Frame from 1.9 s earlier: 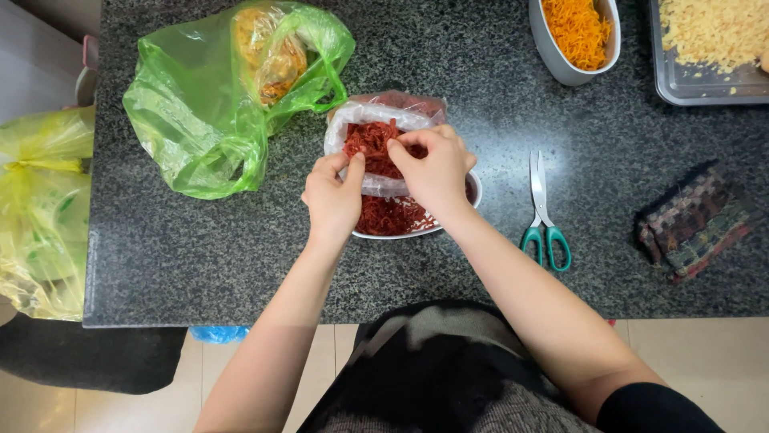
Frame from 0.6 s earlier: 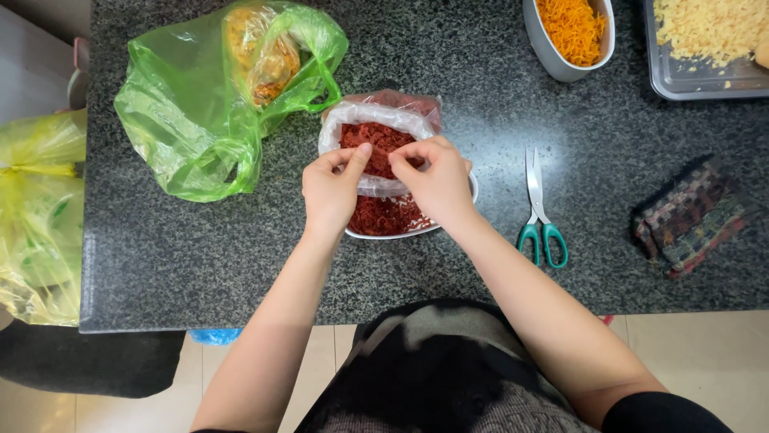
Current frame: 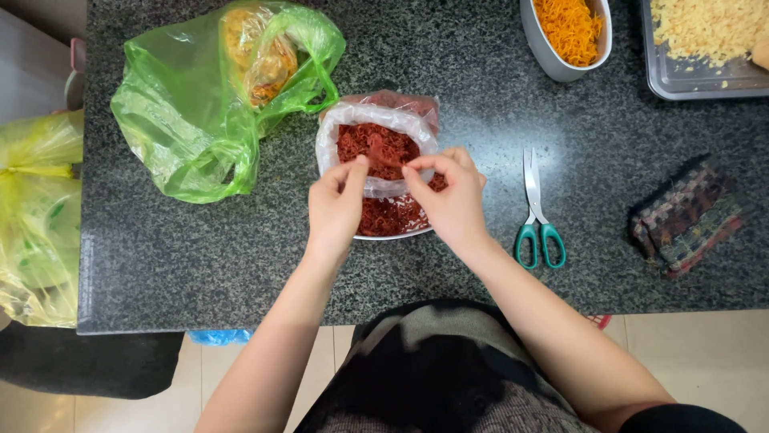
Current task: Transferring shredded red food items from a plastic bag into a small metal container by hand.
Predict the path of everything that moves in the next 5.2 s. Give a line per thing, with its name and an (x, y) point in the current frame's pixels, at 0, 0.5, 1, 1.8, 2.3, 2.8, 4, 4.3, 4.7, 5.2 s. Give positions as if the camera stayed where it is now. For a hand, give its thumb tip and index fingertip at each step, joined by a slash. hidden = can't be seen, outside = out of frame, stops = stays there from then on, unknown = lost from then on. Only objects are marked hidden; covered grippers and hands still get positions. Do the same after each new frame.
red shredded food strip: (380, 159) (390, 203) (360, 190) (413, 197) (402, 200) (401, 208) (398, 213) (399, 216) (401, 213) (401, 208)
left hand: (364, 162)/(372, 168) (386, 214)/(383, 208) (358, 194)/(367, 194) (364, 187)/(361, 180) (398, 200)/(398, 197) (399, 205)/(399, 201) (397, 217)/(393, 211) (396, 220)/(393, 213) (398, 218)/(398, 215) (397, 216)/(399, 217)
right hand: (404, 175)/(409, 169) (402, 204)/(403, 191) (432, 189)/(426, 190) (423, 198)/(419, 190) (406, 211)/(408, 202) (405, 213)/(403, 209) (404, 217)/(403, 212) (404, 223)/(402, 215) (406, 219)/(404, 210) (410, 211)/(402, 207)

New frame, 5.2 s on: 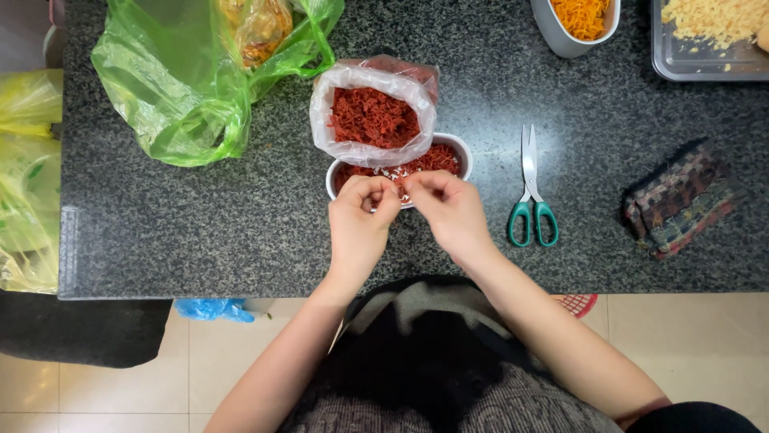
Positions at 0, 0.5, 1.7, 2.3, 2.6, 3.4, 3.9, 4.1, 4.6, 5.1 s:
left hand: (395, 194)/(397, 195) (390, 188)/(393, 184) (396, 192)/(399, 191) (391, 189)/(391, 186) (401, 185)/(402, 184) (387, 194)/(377, 189) (365, 198)/(358, 204) (360, 204)/(351, 207) (350, 201)/(350, 201) (358, 169)/(351, 167)
right hand: (409, 189)/(401, 185) (422, 184)/(425, 171) (415, 190)/(406, 183) (432, 178)/(426, 173) (416, 192)/(413, 184) (428, 182)/(432, 173) (403, 217)/(404, 215) (398, 235)/(402, 228) (397, 232)/(406, 232) (411, 184)/(415, 187)

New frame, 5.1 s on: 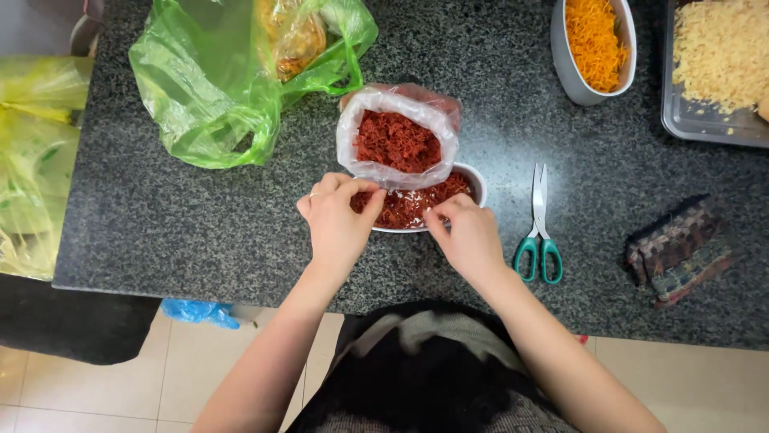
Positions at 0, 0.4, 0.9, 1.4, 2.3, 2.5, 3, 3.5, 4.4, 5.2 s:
long red shredded food strip: hidden hidden (373, 153) (400, 184) (420, 212) (420, 208) (420, 209) (458, 189) (433, 212) (432, 202)
left hand: (382, 196)/(375, 193) (374, 150)/(361, 158) (374, 153)/(368, 155) (389, 185)/(388, 183) (419, 219)/(417, 213) (418, 217)/(416, 213) (404, 214)/(406, 212) (384, 155)/(377, 160) (428, 204)/(432, 205) (431, 212)/(429, 207)
right hand: (429, 215)/(432, 218) (425, 219)/(428, 212) (423, 220)/(422, 214) (437, 204)/(432, 194) (424, 221)/(424, 216) (422, 218)/(422, 216) (436, 215)/(433, 208) (459, 200)/(452, 195) (449, 205)/(435, 207) (436, 212)/(435, 204)

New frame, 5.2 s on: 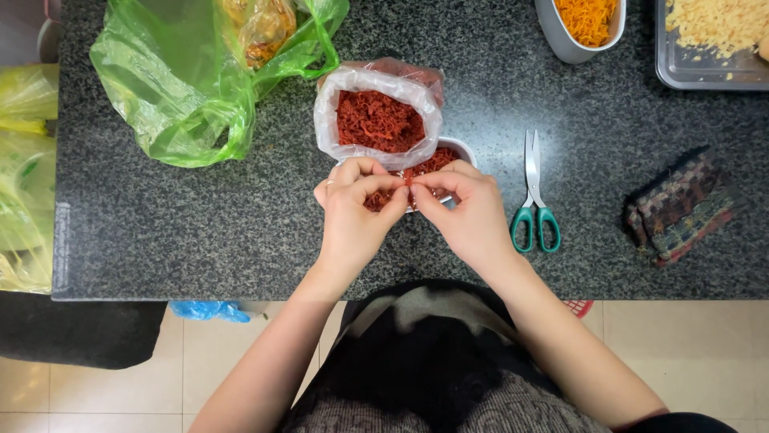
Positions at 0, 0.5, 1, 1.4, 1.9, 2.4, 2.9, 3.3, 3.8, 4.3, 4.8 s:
long red shredded food strip: (408, 182) (387, 173) (359, 168) (409, 179) (404, 187) (398, 190) (381, 173) (392, 179) (400, 187) (398, 187) (374, 181)
left hand: (408, 192)/(406, 187) (386, 187)/(387, 181) (358, 177)/(360, 174) (404, 185)/(402, 181) (408, 194)/(400, 191) (395, 189)/(391, 188) (384, 185)/(380, 184) (392, 189)/(388, 184) (395, 193)/(393, 189) (395, 198)/(397, 194) (378, 190)/(379, 185)
right hand: (413, 192)/(412, 183) (438, 178)/(429, 173) (451, 165)/(443, 163) (419, 188)/(416, 183) (414, 194)/(410, 190) (421, 190)/(419, 186) (446, 174)/(444, 171) (421, 189)/(417, 175) (410, 197)/(409, 191) (422, 189)/(414, 184) (437, 173)/(431, 170)

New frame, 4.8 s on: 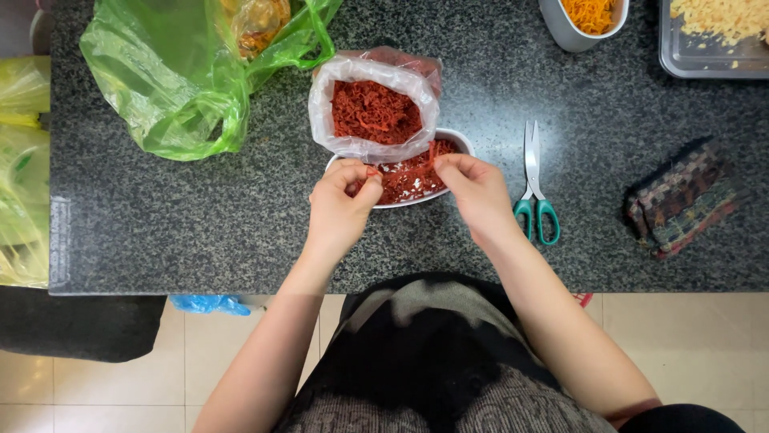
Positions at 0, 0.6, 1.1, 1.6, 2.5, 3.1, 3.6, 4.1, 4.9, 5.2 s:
long red shredded food strip: (374, 173) (356, 160) (401, 172) (400, 179) (397, 172) (406, 175) (412, 172) (423, 161) (402, 175) (402, 175)
left hand: (377, 182)/(378, 178) (358, 169)/(362, 167) (398, 187)/(395, 182) (394, 189)/(392, 184) (393, 188)/(388, 183) (402, 192)/(396, 186) (388, 177)/(385, 177) (357, 152)/(344, 135) (405, 186)/(400, 183) (404, 185)/(399, 182)
right hand: (438, 165)/(431, 163) (448, 153)/(448, 151) (412, 180)/(411, 176) (410, 182)/(411, 177) (425, 170)/(416, 163) (420, 178)/(411, 174) (421, 178)/(415, 178) (427, 168)/(421, 165) (413, 182)/(411, 172) (412, 181)/(408, 173)

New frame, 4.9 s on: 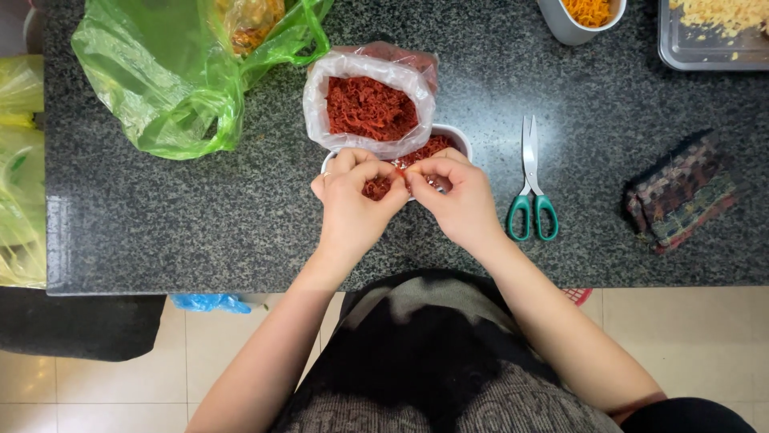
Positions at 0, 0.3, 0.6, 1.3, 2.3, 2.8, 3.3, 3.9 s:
long red shredded food strip: (401, 173) (401, 173) (402, 174) (432, 170) hidden hidden hidden hidden
left hand: (405, 184)/(399, 182) (403, 183)/(398, 181) (406, 184)/(400, 184) (385, 185)/(382, 185) (370, 133)/(360, 139) (376, 137)/(363, 131) (381, 134)/(374, 132) (370, 144)/(367, 142)
right hand: (412, 181)/(410, 171) (412, 180)/(407, 171) (410, 180)/(407, 174) (442, 171)/(439, 163) (380, 134)/(383, 129) (386, 137)/(389, 132) (387, 135)/(389, 129) (390, 129)/(394, 128)

